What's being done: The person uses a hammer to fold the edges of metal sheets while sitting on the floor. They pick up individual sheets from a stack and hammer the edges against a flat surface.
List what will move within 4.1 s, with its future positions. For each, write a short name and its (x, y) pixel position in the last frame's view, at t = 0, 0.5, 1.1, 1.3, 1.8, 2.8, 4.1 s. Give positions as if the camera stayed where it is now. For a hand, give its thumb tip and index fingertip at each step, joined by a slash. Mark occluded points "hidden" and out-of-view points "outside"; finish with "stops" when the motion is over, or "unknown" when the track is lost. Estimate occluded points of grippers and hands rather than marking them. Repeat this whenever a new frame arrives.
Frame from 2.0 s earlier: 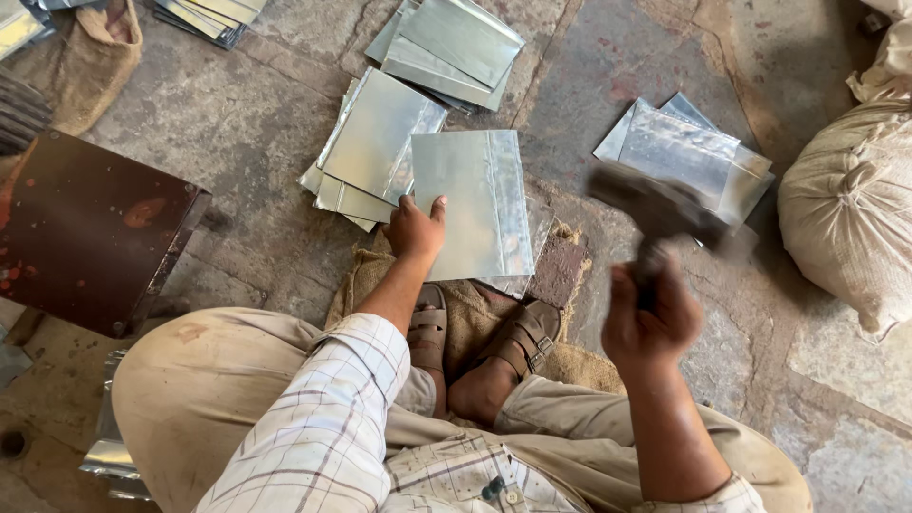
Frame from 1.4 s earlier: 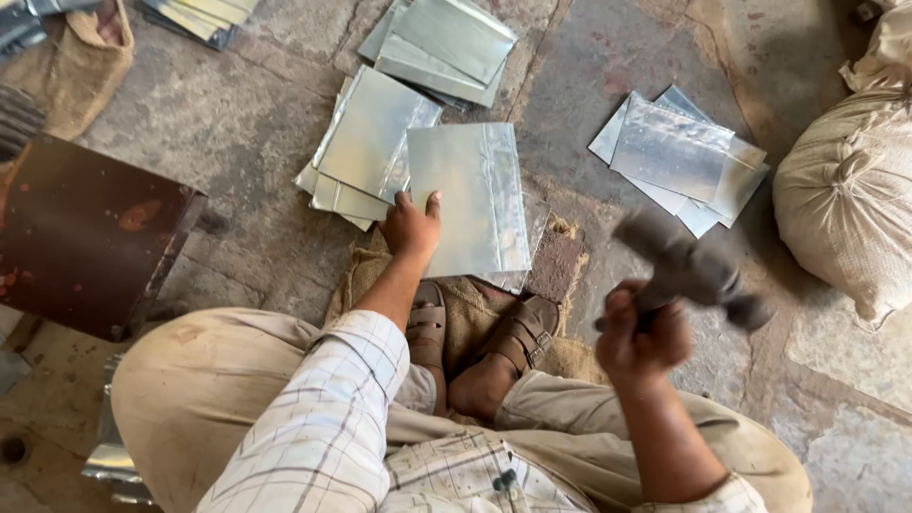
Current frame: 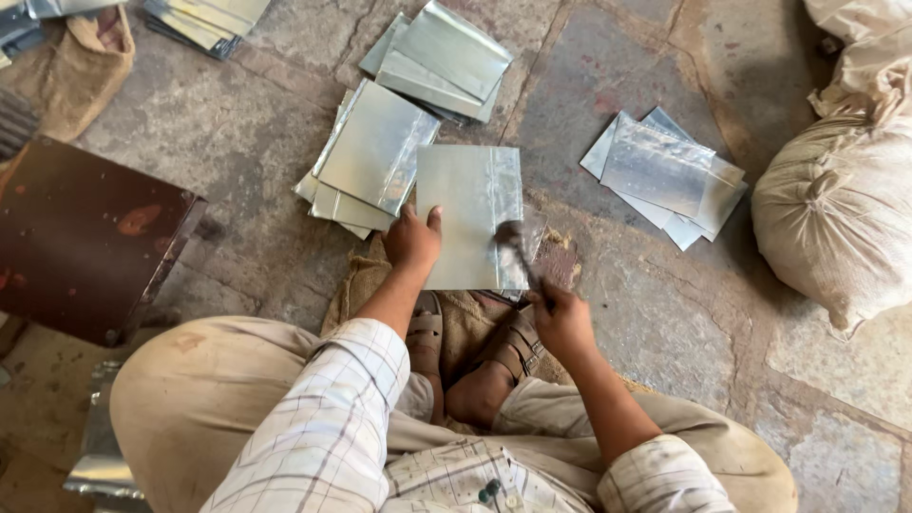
metal hammer: (523, 259) (524, 265) (595, 217) (567, 212) (556, 240) (553, 278) (530, 287)
silver metal sheet: (470, 217) (470, 216) (475, 241) (472, 246) (466, 232) (428, 205) (704, 157)
left hand: (439, 211)/(413, 212) (435, 212)/(413, 214) (446, 224)/(423, 226) (445, 225)/(419, 220) (439, 222)/(413, 222) (385, 187)/(387, 194) (375, 219)/(376, 228)
right hand: (546, 287)/(548, 275) (534, 301)/(539, 286) (593, 247)/(587, 242) (559, 246)/(563, 245) (556, 272)/(556, 271) (551, 308)/(558, 295) (526, 321)/(550, 272)

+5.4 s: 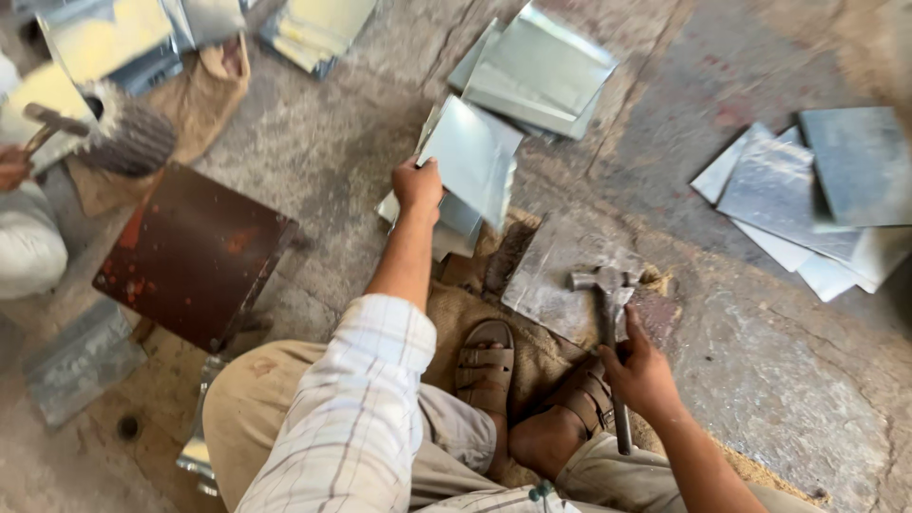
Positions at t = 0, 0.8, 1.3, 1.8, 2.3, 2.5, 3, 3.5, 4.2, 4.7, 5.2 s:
metal hammer: (611, 328) (754, 356) (719, 339) outside (636, 316) outside (726, 298) (627, 323) (664, 282) (606, 320) (651, 362)
silver metal sheet: (469, 160) (560, 376) (549, 352) (498, 287) (483, 282) (479, 279) (472, 276) (475, 285) (480, 277) (485, 289) (492, 287)
left hand: (433, 157)/(432, 152) (461, 260)/(464, 251) (501, 302)/(491, 305) (482, 247)/(450, 239) (484, 240)/(448, 236) (482, 240)/(450, 236) (485, 237)/(448, 231) (485, 235)/(448, 228) (488, 240)/(453, 234) (492, 240)/(457, 233) (496, 246)/(464, 241)
right hand: (601, 348)/(632, 300) (751, 350)/(746, 352) (720, 326)/(710, 328) (716, 415)/(734, 390) (633, 360)/(644, 342) (846, 478)/(839, 425) (721, 356)/(701, 348) (633, 357)/(645, 343) (667, 341)/(669, 326) (616, 347)/(624, 336) (661, 385)/(644, 407)

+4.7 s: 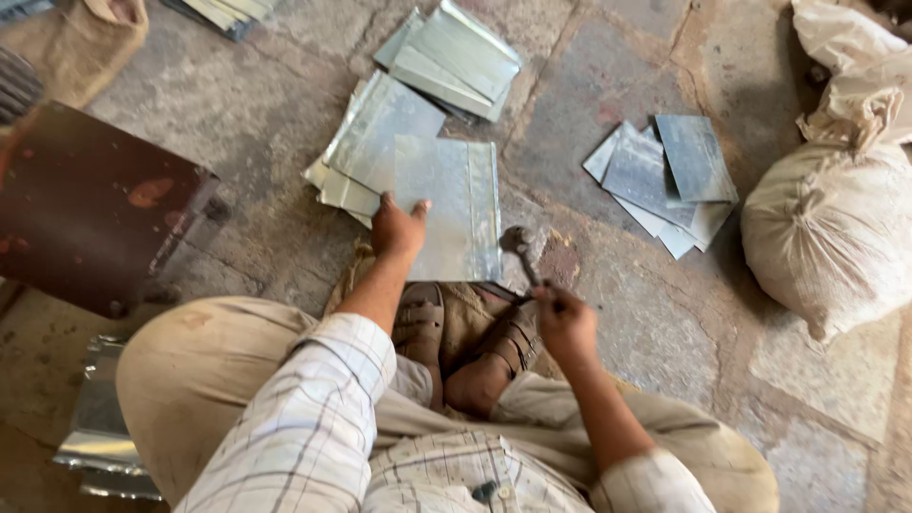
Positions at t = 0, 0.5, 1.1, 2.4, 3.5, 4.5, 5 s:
metal hammer: (529, 266) (576, 275) (562, 269) (525, 261) (758, 314) (585, 213) (527, 262)
silver metal sheet: (446, 209) (449, 210) (450, 211) (454, 214) (457, 219) (456, 224) (456, 230)
right hand: (538, 288)/(543, 281) (583, 294)/(572, 310) (572, 285)/(564, 285) (549, 279)/(550, 275) (678, 314)/(659, 289) (591, 261)/(597, 247) (535, 281)/(539, 283)

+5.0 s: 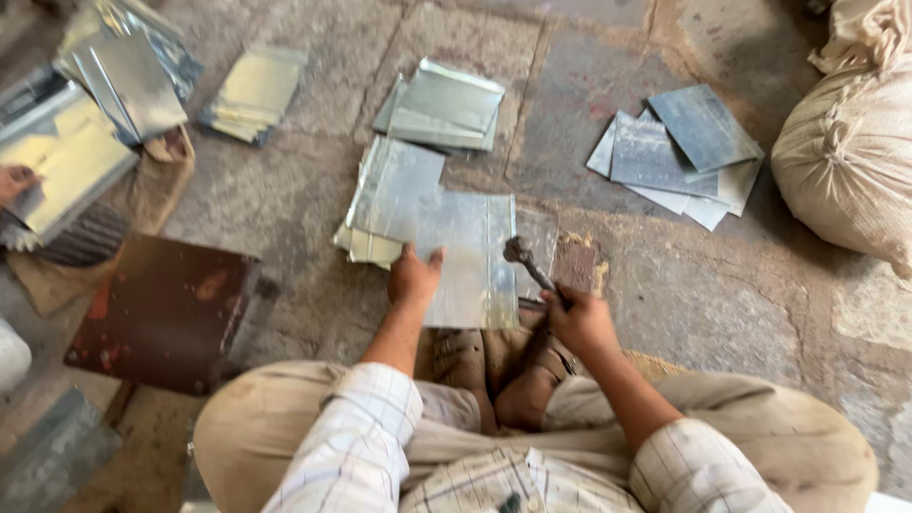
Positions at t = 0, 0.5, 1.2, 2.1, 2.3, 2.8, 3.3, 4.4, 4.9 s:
metal hammer: (533, 271) (606, 259) (547, 256) (575, 186) (749, 207) (618, 143) (553, 217) (567, 224) (732, 182)
left hand: (444, 248)/(412, 241) (443, 251)/(413, 248) (442, 253)/(409, 246) (436, 256)/(405, 247) (437, 256)/(405, 247) (435, 259)/(403, 251) (436, 258)/(402, 248) (436, 267)/(402, 252) (444, 266)/(409, 251)
right hand: (545, 287)/(552, 288) (600, 277)/(596, 269) (558, 270)/(563, 262) (586, 233)/(588, 222) (672, 261)/(651, 223) (615, 216)/(609, 207) (561, 248)/(565, 246) (572, 247)/(566, 251) (662, 232)/(657, 217)

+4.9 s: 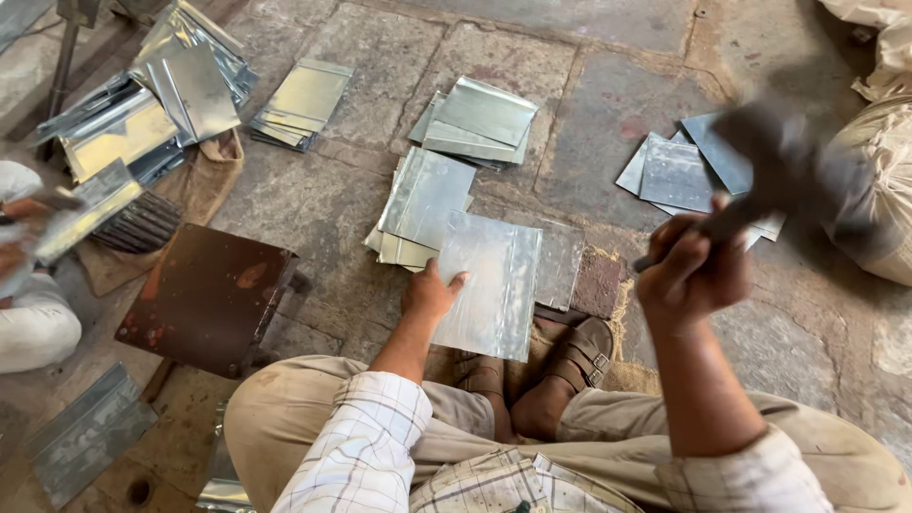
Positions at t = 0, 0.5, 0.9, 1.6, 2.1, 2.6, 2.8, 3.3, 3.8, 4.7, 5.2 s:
metal hammer: (755, 192) (675, 154) (556, 239) (567, 214) (575, 242) (573, 243) (564, 267) (639, 236) (611, 263) (613, 293) (721, 262)
silver metal sheet: (486, 285) (481, 284) (476, 287) (477, 279) (480, 272) (477, 264) (478, 265) (485, 266) (522, 205) (488, 251) (487, 249)
left hand: (466, 274)/(433, 259) (461, 278)/(429, 263) (457, 277)/(427, 263) (458, 270)/(424, 260) (460, 260)/(427, 250) (457, 259)/(425, 252) (457, 257)/(424, 251) (456, 253)/(434, 255) (452, 232)/(452, 233) (463, 252)/(434, 264) (463, 249)/(435, 258)
right hand: (684, 241)/(679, 227) (648, 223)/(653, 214) (567, 266)/(573, 251) (576, 250)/(587, 229) (586, 277)/(593, 262) (587, 287)/(594, 268) (584, 292)/(589, 273) (624, 275)/(630, 268) (611, 297)/(620, 291) (608, 303)/(604, 301) (648, 291)/(645, 280)

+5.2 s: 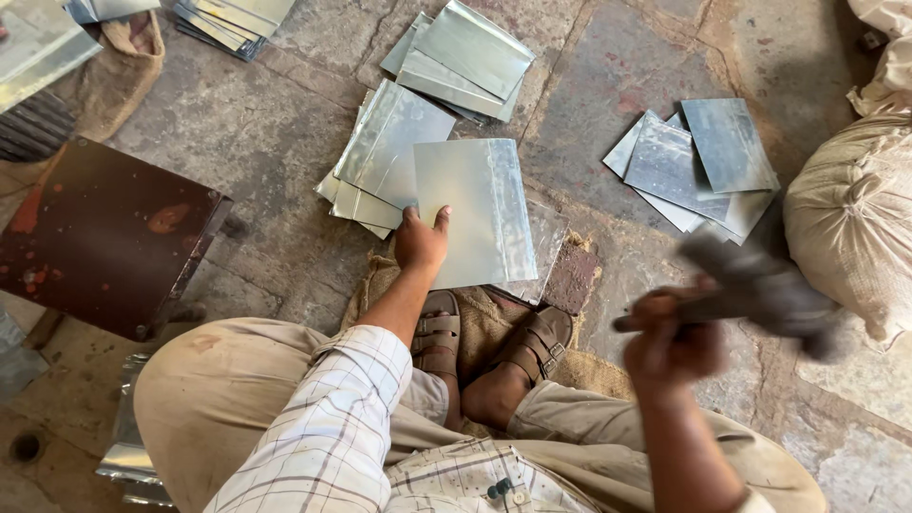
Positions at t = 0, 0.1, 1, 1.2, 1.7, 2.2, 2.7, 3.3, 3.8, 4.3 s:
metal hammer: (741, 296) (597, 286) (606, 232) (807, 275) (754, 204) (617, 213) (567, 218) (560, 196) (552, 209) (559, 217)
silver metal sheet: (475, 212) (475, 213) (480, 228) (483, 233) (481, 239) (478, 247) (468, 255) (458, 253) (456, 250) (454, 244)
left hand: (449, 207)/(414, 210) (449, 209)/(416, 213) (453, 220)/(424, 220) (455, 223)/(424, 219) (453, 227)/(425, 223) (450, 234)/(422, 228) (443, 238)/(413, 231) (431, 239)/(404, 230) (428, 233)/(399, 226) (422, 224)/(397, 222)
right hand: (654, 307)/(655, 295) (583, 302)/(581, 295) (608, 283)/(614, 271) (671, 305)/(680, 281) (679, 273)/(684, 261) (605, 262)/(615, 249) (568, 257)/(577, 241) (565, 254)/(580, 228) (558, 259)/(570, 229) (574, 259)/(584, 233)

